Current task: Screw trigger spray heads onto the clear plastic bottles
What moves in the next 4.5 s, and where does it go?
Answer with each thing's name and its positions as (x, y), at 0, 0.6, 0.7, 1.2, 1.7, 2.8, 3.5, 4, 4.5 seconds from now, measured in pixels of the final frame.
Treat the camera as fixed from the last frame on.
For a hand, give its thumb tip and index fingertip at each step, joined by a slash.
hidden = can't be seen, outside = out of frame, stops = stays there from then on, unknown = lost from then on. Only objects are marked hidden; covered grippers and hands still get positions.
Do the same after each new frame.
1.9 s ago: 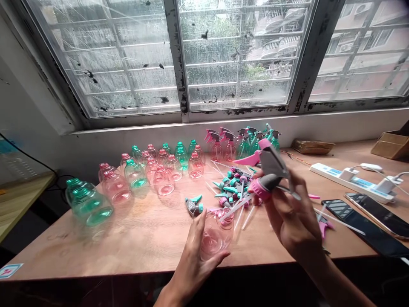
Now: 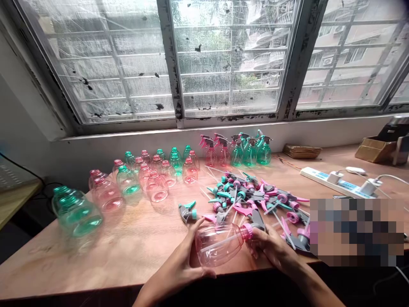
pink and gray trigger spray head: (256, 224) (261, 227) (260, 227) (258, 235) (263, 231) (264, 230) (265, 229) (266, 231) (268, 227)
left hand: (211, 275)/(205, 218) (209, 271)/(202, 216) (208, 267)/(200, 216) (199, 245)/(196, 214) (210, 271)/(200, 217) (212, 268)/(200, 215) (217, 282)/(212, 224) (210, 262)/(202, 221) (209, 263)/(202, 217)
right hand: (250, 229)/(247, 235) (245, 234)/(244, 231) (244, 236)/(243, 232) (238, 245)/(247, 253) (244, 237)/(246, 249) (245, 236)/(245, 234) (249, 234)/(248, 233) (247, 238)/(248, 242) (251, 231)/(251, 234)

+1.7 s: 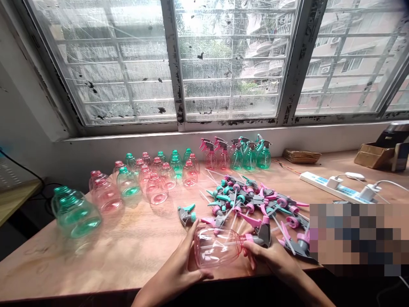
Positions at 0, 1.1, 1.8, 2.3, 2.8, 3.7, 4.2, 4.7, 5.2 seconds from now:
left hand: (208, 276)/(199, 220) (210, 273)/(199, 217) (215, 287)/(211, 227) (208, 266)/(201, 224) (207, 268)/(201, 220) (208, 273)/(202, 223) (207, 270)/(197, 218) (208, 267)/(199, 218) (206, 264)/(198, 218)
right hand: (243, 241)/(245, 254) (244, 239)/(244, 238) (248, 238)/(247, 237) (246, 242)/(248, 246) (250, 235)/(250, 238) (247, 236)/(248, 239) (246, 238)/(247, 240) (245, 238)/(246, 236) (245, 236)/(247, 230)

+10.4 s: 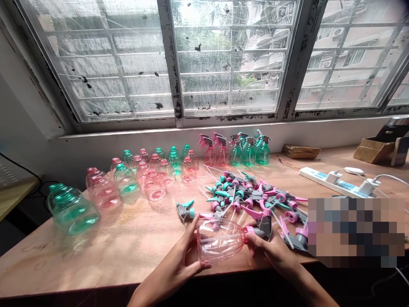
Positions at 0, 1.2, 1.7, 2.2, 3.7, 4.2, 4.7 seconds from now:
left hand: (205, 264)/(198, 215) (204, 261)/(199, 215) (205, 264)/(197, 216) (203, 261)/(198, 217) (204, 269)/(200, 218) (205, 272)/(198, 218) (202, 261)/(196, 217)

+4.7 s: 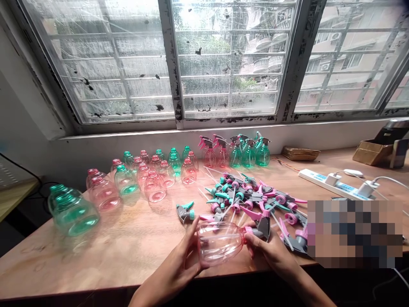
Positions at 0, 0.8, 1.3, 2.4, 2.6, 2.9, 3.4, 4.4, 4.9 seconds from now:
left hand: (202, 264)/(196, 219) (203, 269)/(199, 219) (204, 274)/(200, 219) (203, 257)/(199, 216) (204, 269)/(197, 216) (205, 271)/(199, 219) (207, 277)/(198, 217) (204, 267)/(199, 218) (203, 269)/(200, 220)

